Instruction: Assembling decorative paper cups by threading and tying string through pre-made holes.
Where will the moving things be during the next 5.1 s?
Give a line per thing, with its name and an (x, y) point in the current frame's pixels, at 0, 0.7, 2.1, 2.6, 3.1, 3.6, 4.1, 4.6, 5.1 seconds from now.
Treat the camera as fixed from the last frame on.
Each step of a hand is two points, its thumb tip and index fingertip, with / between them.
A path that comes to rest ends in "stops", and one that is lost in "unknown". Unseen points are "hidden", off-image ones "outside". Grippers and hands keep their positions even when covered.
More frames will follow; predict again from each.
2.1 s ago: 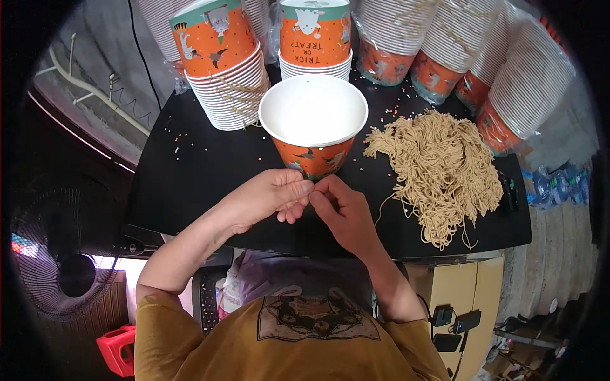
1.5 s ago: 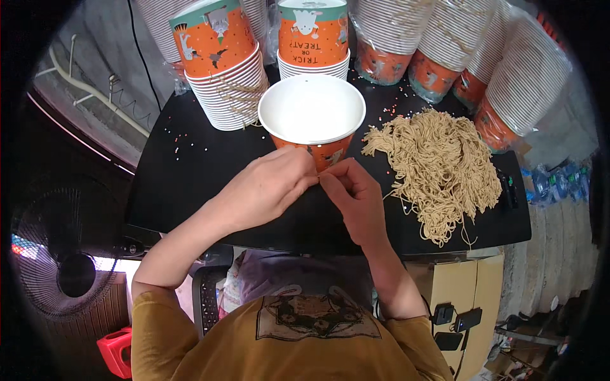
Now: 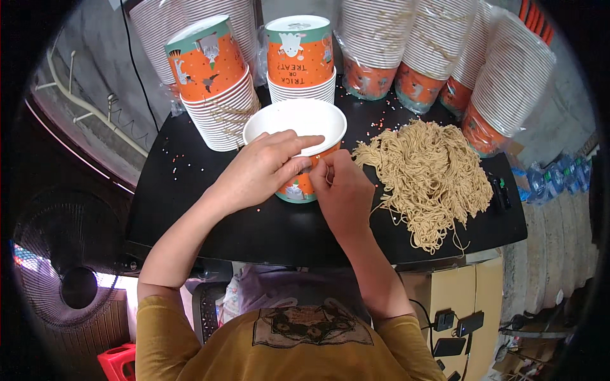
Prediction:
orange Halloween paper cup: (295, 149) (292, 149) (295, 147) (284, 160) (288, 157) stops
piece of tan string: (329, 175) (334, 177) (350, 194) (345, 191) (356, 179) (330, 142) (354, 170) (342, 156) (341, 146)
left hand: (307, 159)/(318, 139) (318, 160)/(314, 164) (324, 122)/(325, 119) (332, 151)/(331, 152) (331, 138)/(333, 142) (331, 140)/(335, 143) (337, 147)/(343, 152) (336, 145)/(342, 150) (335, 146)/(338, 143)
right hand: (319, 162)/(330, 169) (324, 169)/(334, 173) (326, 133)/(328, 135) (326, 126)/(323, 133) (339, 126)/(338, 120) (315, 105)/(315, 104) (321, 113)/(321, 113) (351, 156)/(353, 157) (331, 161)/(334, 161)

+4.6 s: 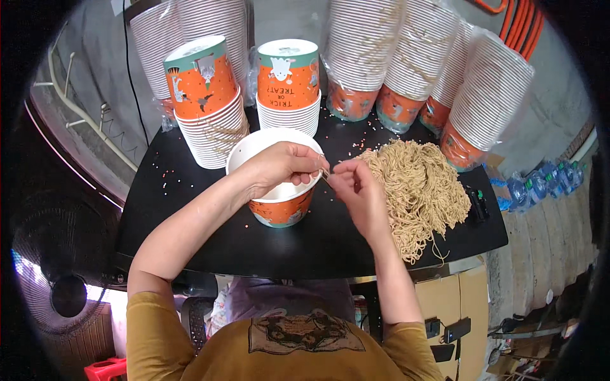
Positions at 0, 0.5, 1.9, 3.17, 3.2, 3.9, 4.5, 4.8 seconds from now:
piece of tan string: (326, 175) (325, 166) (317, 175) (319, 181) (319, 181) (317, 182) (334, 187) (335, 188)
left hand: (320, 166)/(326, 170) (319, 166)/(322, 164) (309, 170)/(311, 163) stops
right hand: (334, 176)/(336, 176) (316, 180)/(318, 181) (321, 173)/(326, 172) (322, 172)/(325, 170) (322, 172)/(325, 170) (326, 174)/(327, 167) (325, 171)/(330, 174) (320, 171)/(332, 174)

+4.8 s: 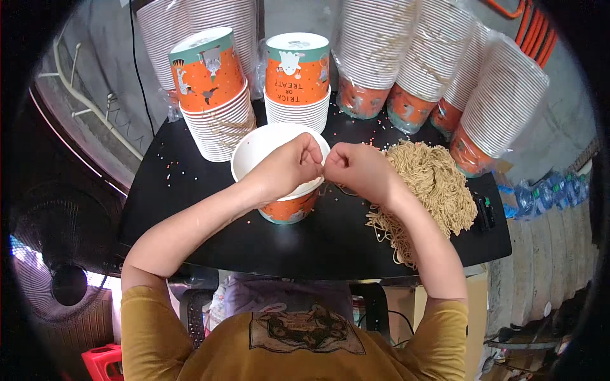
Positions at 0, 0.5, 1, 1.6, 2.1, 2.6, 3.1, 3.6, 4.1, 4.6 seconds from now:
piece of tan string: (339, 189) (341, 189) (324, 181) (322, 194) stops
right hand: (324, 171)/(337, 174) (337, 164)/(336, 167) (325, 178)/(330, 169) (327, 172)/(328, 171) (330, 172)/(329, 171) (330, 172)/(329, 170) (330, 172)/(329, 170) (329, 172)/(329, 169) (332, 168)/(331, 166) (331, 167)/(330, 167)

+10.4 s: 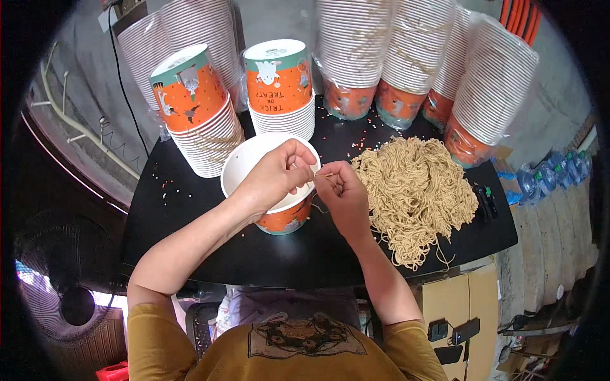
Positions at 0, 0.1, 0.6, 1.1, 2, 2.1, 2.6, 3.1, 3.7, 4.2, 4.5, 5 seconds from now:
orange Halloween paper cup: (274, 182) (274, 182) (274, 182) (258, 180) (248, 187) (247, 186) (257, 190) (266, 189) (246, 191) (249, 187) (256, 187) (254, 188)
piece of tan string: (315, 203) (315, 203) (315, 203) (318, 197) (294, 219) (294, 215) (279, 195) (308, 141) (312, 137) (307, 160) (307, 162) (296, 158)
left hand: (311, 173)/(310, 165) (310, 173)/(310, 165) (312, 184)/(311, 166) (277, 203)/(282, 176) (266, 200)/(267, 194) (266, 201)/(267, 196) (261, 214)/(261, 209) (236, 201)/(230, 202) (212, 161)/(211, 181) (212, 156)/(226, 171) (215, 161)/(211, 182) (213, 156)/(237, 154)
right hand: (316, 179)/(320, 177) (318, 179)/(322, 177) (322, 179)/(327, 175) (323, 187)/(324, 171) (258, 179)/(256, 167) (257, 174)/(255, 161) (263, 161)/(262, 149) (331, 125)/(321, 115) (398, 131)/(393, 113) (406, 137)/(402, 132) (436, 148)/(435, 144) (311, 180)/(307, 177)

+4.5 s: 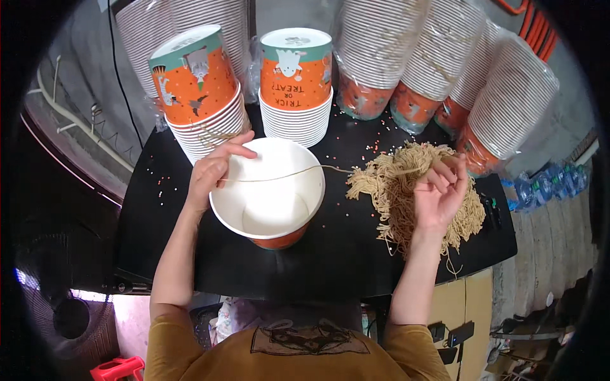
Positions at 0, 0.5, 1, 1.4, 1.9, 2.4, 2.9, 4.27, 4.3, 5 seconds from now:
orange Halloween paper cup: (269, 192) (267, 192) (250, 186) (252, 187) (254, 186) (259, 188) (258, 182) (267, 179) stops
piece of tan string: (329, 168) (315, 161) (318, 180) (312, 150) (302, 164) (307, 147) (323, 145) (306, 159) stops
left hand: (224, 161)/(218, 185) (221, 156)/(248, 153) (203, 147)/(229, 156) (204, 146)/(231, 153) (210, 147)/(237, 150) (215, 146)/(240, 156) (214, 145)/(231, 154) (284, 183)/(271, 173) (287, 182)/(273, 177) (304, 212)/(288, 227)
right hand: (461, 164)/(461, 160) (330, 187)/(325, 183) (348, 179)/(340, 189) (395, 151)/(374, 132) (340, 162)/(330, 153) (359, 124)/(339, 119) (432, 142)/(427, 130) (310, 200)/(314, 196) (311, 201)/(315, 196) (307, 221)/(308, 206)

